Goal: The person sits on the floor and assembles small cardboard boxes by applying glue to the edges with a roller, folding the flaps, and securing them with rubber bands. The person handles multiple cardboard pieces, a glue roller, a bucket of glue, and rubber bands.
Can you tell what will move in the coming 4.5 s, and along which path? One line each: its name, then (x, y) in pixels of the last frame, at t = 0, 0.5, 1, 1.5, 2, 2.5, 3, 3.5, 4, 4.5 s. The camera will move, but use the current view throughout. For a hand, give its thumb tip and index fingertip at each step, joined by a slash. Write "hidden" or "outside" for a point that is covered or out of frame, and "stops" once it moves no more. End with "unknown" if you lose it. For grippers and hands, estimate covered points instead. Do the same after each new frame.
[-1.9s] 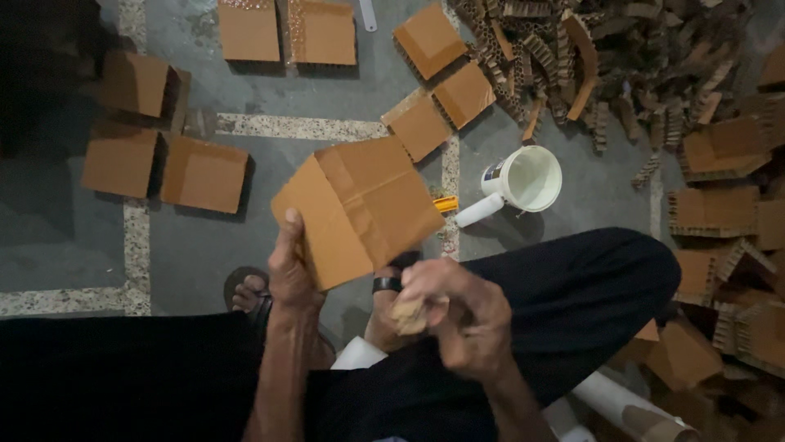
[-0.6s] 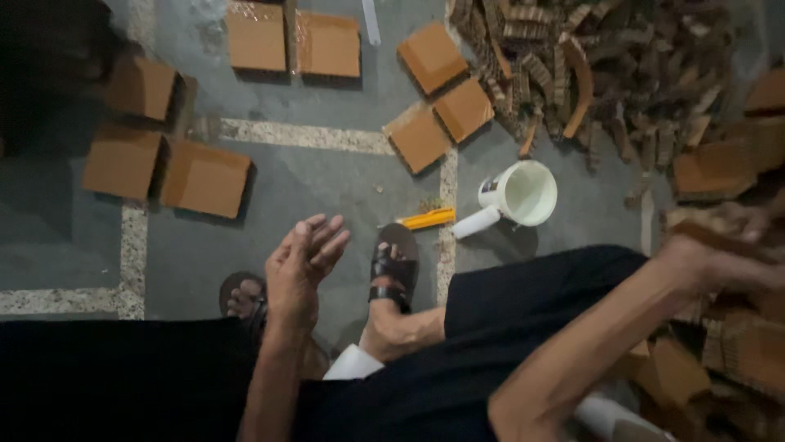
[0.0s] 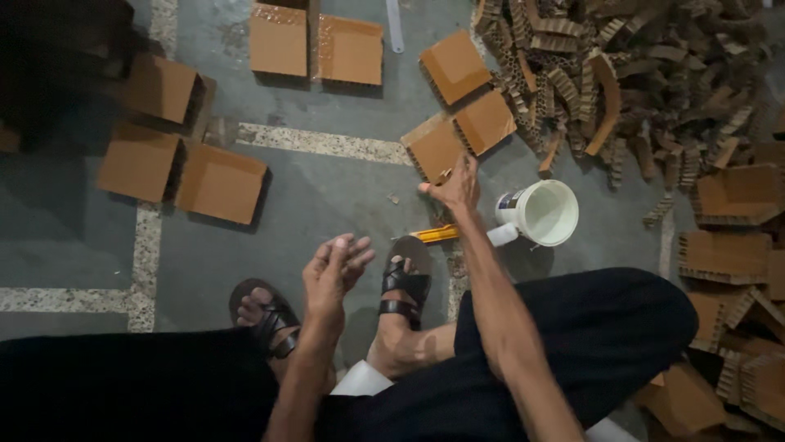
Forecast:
three-panel cardboard corner box: (462, 113) (350, 173) (336, 171) (340, 194) (341, 184) (347, 185) (358, 196) (358, 206) (356, 212) (367, 219)
small honeycomb cardboard strip: (444, 178) (405, 180) (354, 256) stops
left hand: (339, 242)/(351, 238) (299, 224)/(289, 228) (315, 228)/(297, 238) (336, 229)/(335, 219) (345, 229)/(310, 216) (320, 141)/(319, 136) (344, 187)/(358, 166) (352, 198)/(366, 169) (365, 191)/(367, 170) (372, 195)/(368, 166)
right hand: (424, 183)/(461, 148) (370, 185)/(400, 167) (397, 173)/(410, 156) (397, 184)/(418, 152) (384, 204)/(401, 177) (381, 203)/(397, 179) (380, 202)/(398, 186) (374, 206)/(394, 184) (370, 204)/(389, 190) (463, 250)/(467, 247)

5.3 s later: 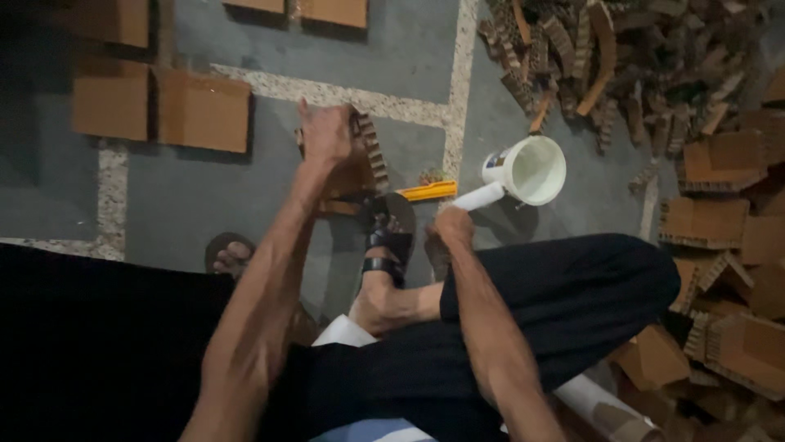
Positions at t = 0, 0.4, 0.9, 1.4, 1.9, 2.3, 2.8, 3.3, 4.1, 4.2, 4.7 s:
three-panel cardboard corner box: (351, 162) (350, 157) (345, 163) (348, 161) (348, 161) (349, 156) (350, 157) (338, 157) (326, 162) (326, 162) (335, 148)
thin pink rubber band: hidden (389, 189) (378, 156) (375, 149) hidden hidden hidden hidden hidden hidden hidden
left hand: (358, 129)/(350, 112) (363, 130)/(353, 109) (372, 145)/(353, 113) (380, 145)/(349, 102) (373, 148)/(346, 96) (363, 138)/(346, 112) (353, 130)/(346, 111) (330, 130)/(315, 108) (283, 142)/(268, 138) (273, 148)/(267, 147) (362, 155)/(353, 151)
right hand: (431, 224)/(446, 219) (401, 184)/(401, 190) (383, 155)/(381, 158) (397, 149)/(392, 148) (373, 185)/(401, 149) (348, 163)/(381, 115) (345, 155)/(351, 105) (339, 168)/(356, 115) (334, 176)/(353, 120) (334, 173)/(353, 116) (356, 146)/(402, 106)

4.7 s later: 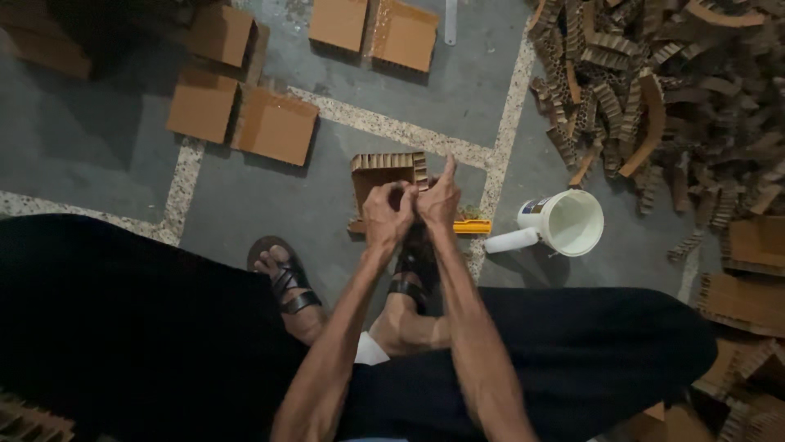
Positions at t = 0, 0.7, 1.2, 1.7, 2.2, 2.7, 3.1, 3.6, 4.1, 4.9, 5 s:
three-panel cardboard corner box: (385, 179) (381, 170) (386, 177) (383, 140) (342, 149) (361, 178) (369, 202) (372, 219) (377, 223) (405, 244) (407, 247)
small honeycomb cardboard strip: (357, 227) (357, 227) (357, 227) (364, 235) (372, 243) (467, 188) (447, 219) (443, 242) (455, 302) (474, 270) (475, 270)
thin pink rubber band: hidden hidden hidden hidden (341, 150) (371, 175) (386, 207) (391, 225) (397, 233) (419, 250) (422, 253)
left hand: (410, 189)/(402, 185) (421, 172)/(403, 182) (437, 191)/(410, 197) (403, 178)/(393, 156) (277, 151)/(297, 149) (304, 160)/(321, 149) (332, 183)/(342, 175) (346, 200)/(350, 192) (346, 208)/(349, 196) (377, 222)/(387, 217) (381, 228)/(392, 220)
right hand: (404, 180)/(451, 149) (408, 195)/(435, 179) (408, 193)/(423, 190) (390, 198)/(403, 175) (370, 253)/(376, 218) (452, 184)/(460, 168) (454, 213)/(449, 187) (445, 236)/(443, 222) (451, 284)/(456, 275) (480, 252)/(483, 241) (482, 252)/(485, 242)

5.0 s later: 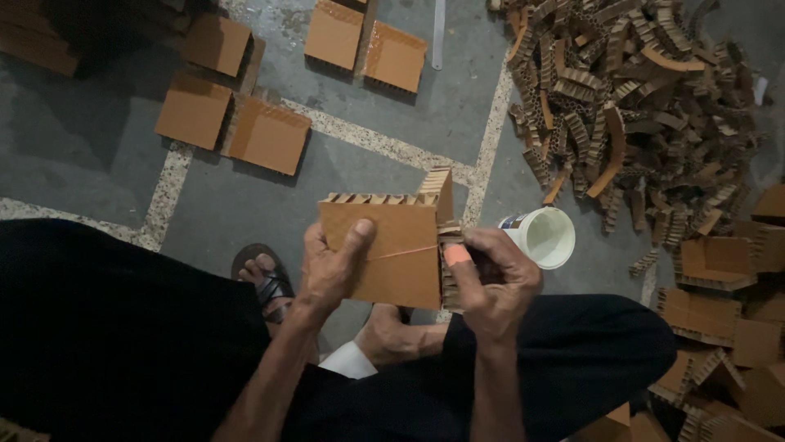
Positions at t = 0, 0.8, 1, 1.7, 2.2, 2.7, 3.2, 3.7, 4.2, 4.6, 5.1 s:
three-panel cardboard corner box: (388, 246) (410, 263) (404, 259) (399, 263) (407, 257) (399, 257) (393, 234) (397, 242) (406, 249) (403, 248) (378, 200)
small honeycomb cardboard strip: (450, 264) (512, 222) (484, 242) (466, 305) (470, 320) (446, 337) (503, 332) (424, 307) (518, 288) (494, 260) (421, 296)
thin pink rubber band: (402, 252) (420, 267) (414, 262) (411, 270) (419, 267) (413, 278) (395, 237) (399, 255) (408, 262) (408, 254) (378, 198)
left hand: (365, 225)/(375, 220) (386, 236)/(392, 234) (377, 231)/(388, 231) (375, 237)/(383, 236) (362, 224)/(377, 220) (357, 231)/(370, 223) (317, 212)/(362, 203) (322, 217)/(360, 207) (342, 220)/(374, 217) (342, 212)/(376, 213) (339, 207)/(353, 219)
right hand: (457, 248)/(460, 240) (521, 204)/(520, 191) (500, 226)/(498, 211) (463, 278)/(465, 270) (475, 303)/(484, 273) (450, 324)/(452, 292) (504, 320)/(514, 289) (433, 319)/(440, 302) (526, 277)/(539, 258) (496, 270)/(508, 249) (429, 282)/(418, 275)

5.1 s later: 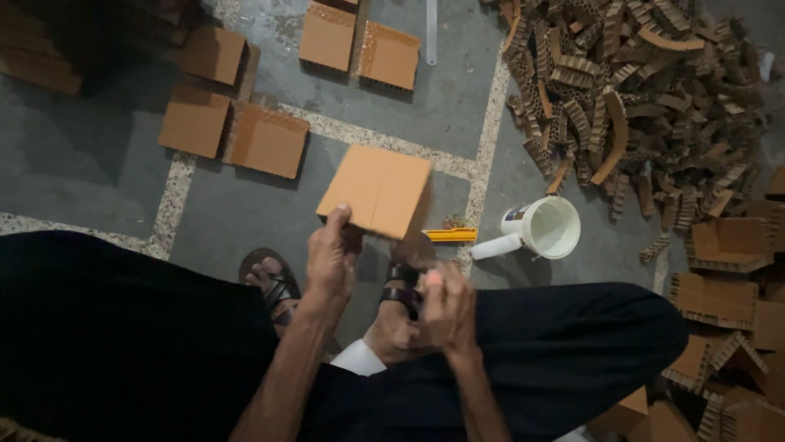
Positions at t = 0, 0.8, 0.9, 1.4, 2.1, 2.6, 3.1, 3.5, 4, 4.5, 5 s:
three-panel cardboard corner box: (378, 196) (464, 192) (666, 155) hidden hidden hidden hidden hidden hidden hidden hidden
three-panel cardboard corner box: (228, 109) (228, 109) (228, 109) (240, 108) (288, 113) (351, 185) (346, 188) (333, 185) (337, 185) (331, 190) (327, 192)
small honeycomb cardboard strip: (424, 290) hidden hidden hidden (400, 238) (433, 217) (411, 224) (366, 230) (366, 226) (364, 224) (360, 223)
left hand: (339, 205)/(354, 217) (340, 199)/(354, 205) (300, 186)/(299, 183) (221, 129)/(174, 123) (289, 154)/(253, 151) (329, 225)/(314, 219) (329, 236)/(316, 222) (315, 230)/(305, 228) (308, 148)/(301, 127) (316, 171)/(313, 157) (311, 174)/(322, 159)
right hand: (433, 275)/(422, 269) (503, 216)/(500, 229) (558, 222)/(552, 230) (495, 260)/(491, 233) (383, 241)/(392, 223) (407, 218)/(416, 213) (391, 218)/(408, 187) (365, 223)/(384, 185) (365, 222)/(383, 187) (364, 221)/(380, 183) (360, 225)/(377, 183)

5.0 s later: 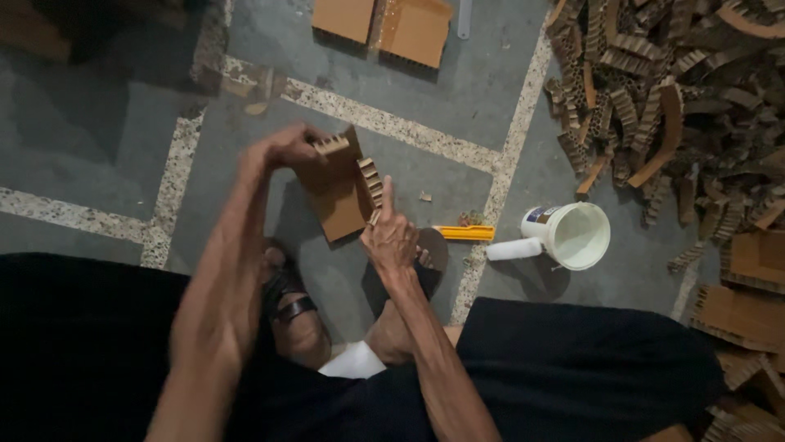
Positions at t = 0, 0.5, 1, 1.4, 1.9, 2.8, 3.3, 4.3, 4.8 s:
three-panel cardboard corner box: (340, 183) (346, 196) (352, 197) (349, 194) (360, 195) (358, 201) (358, 197) (359, 197) (345, 190)
small honeycomb cardboard strip: (374, 219) (373, 222) (374, 222) (369, 216) (406, 231) (407, 240) stops
thin rubber band: hidden hidden hidden hidden hidden hidden (427, 226) (433, 222) (439, 214)
left hand: (324, 162)/(337, 144) (344, 187)/(355, 157) (348, 185)/(356, 157) (368, 183)/(363, 153) (371, 186)/(358, 155) (372, 188)/(361, 155) (376, 186)/(362, 154) (373, 184)/(360, 151) (439, 208)/(446, 193)
right hand: (374, 221)/(394, 178) (375, 223)/(392, 179) (361, 215)/(397, 183) (365, 225)/(392, 177) (389, 227)/(432, 201) (440, 217)/(450, 208) (440, 210)/(442, 202) (445, 209)/(446, 201) (446, 207)/(444, 200)

